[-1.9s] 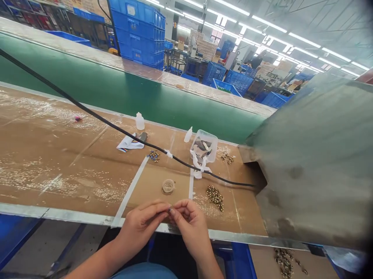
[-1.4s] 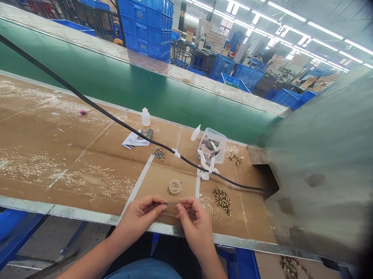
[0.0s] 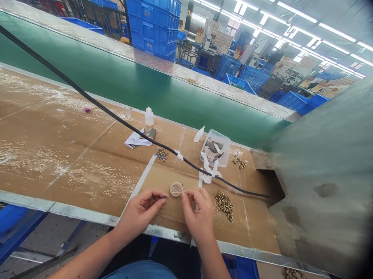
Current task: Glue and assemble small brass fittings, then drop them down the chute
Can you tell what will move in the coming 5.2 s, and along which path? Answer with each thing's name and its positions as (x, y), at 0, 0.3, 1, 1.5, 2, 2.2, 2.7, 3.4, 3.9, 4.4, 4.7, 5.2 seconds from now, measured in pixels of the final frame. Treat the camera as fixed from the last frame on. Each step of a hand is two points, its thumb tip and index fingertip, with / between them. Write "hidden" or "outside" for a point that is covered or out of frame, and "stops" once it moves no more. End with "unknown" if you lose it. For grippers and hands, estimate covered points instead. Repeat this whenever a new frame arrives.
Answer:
small dark blue-tipped fitting: (165, 197) (166, 198) (166, 199) (166, 199) (165, 198) (163, 198) (163, 199) (165, 201) (166, 199) (166, 200) (166, 200) (173, 211)
thin wooden glue stick: (180, 191) (185, 194) (175, 198) (177, 199) (180, 191) (182, 191) (174, 199) (176, 199) (181, 189) stops
left hand: (165, 201)/(165, 198) (165, 201)/(166, 199) (165, 204)/(167, 201) (165, 203)/(167, 200) (164, 203)/(165, 199) (163, 202)/(163, 199) (162, 203)/(162, 200) (164, 205)/(166, 201) (166, 206)/(165, 199) (166, 206)/(166, 199) (167, 206)/(166, 200) (172, 215)/(173, 212)
right hand: (185, 194)/(181, 197) (194, 195)/(191, 200) (185, 200)/(182, 203) (187, 203)/(183, 203) (184, 195)/(181, 196) (189, 195)/(187, 197) (186, 200)/(184, 206) (188, 200)/(185, 204) (185, 199)/(184, 193) (222, 209)/(219, 203) (217, 210)/(212, 204) (207, 202)/(208, 206)

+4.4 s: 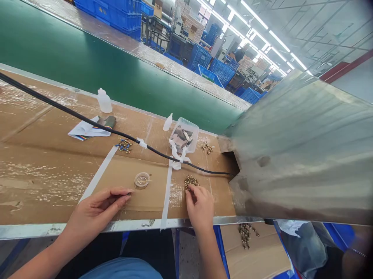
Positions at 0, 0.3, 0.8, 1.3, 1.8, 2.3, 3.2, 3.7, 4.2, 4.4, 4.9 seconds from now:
small dark blue-tipped fitting: (129, 194) (130, 195) (138, 204) (138, 205) (141, 206) (140, 208) (140, 212) stops
small brass cap fitting: hidden hidden (174, 187) (176, 186) (144, 205) (144, 206) (143, 210) stops
left hand: (129, 200)/(130, 194) (130, 200)/(130, 194) (136, 207)/(138, 205) (136, 208)/(140, 205) (135, 209)/(140, 208) (135, 209)/(141, 208) (133, 213)/(141, 212) (135, 211)/(140, 215) stops
right hand: (190, 192)/(187, 187) (185, 193)/(181, 189) (177, 189)/(177, 192) (178, 192)/(175, 190) (146, 207)/(146, 208) (145, 208)/(146, 210) (147, 212)/(145, 215) stops

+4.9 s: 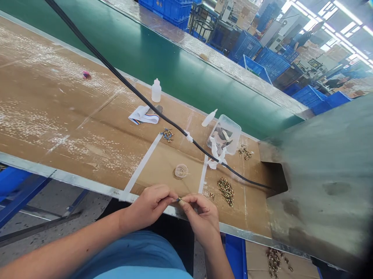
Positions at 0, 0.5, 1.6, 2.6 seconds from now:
left hand: (172, 197)/(177, 201) (172, 198)/(176, 202) (172, 198)/(176, 202) (183, 200)/(180, 208)

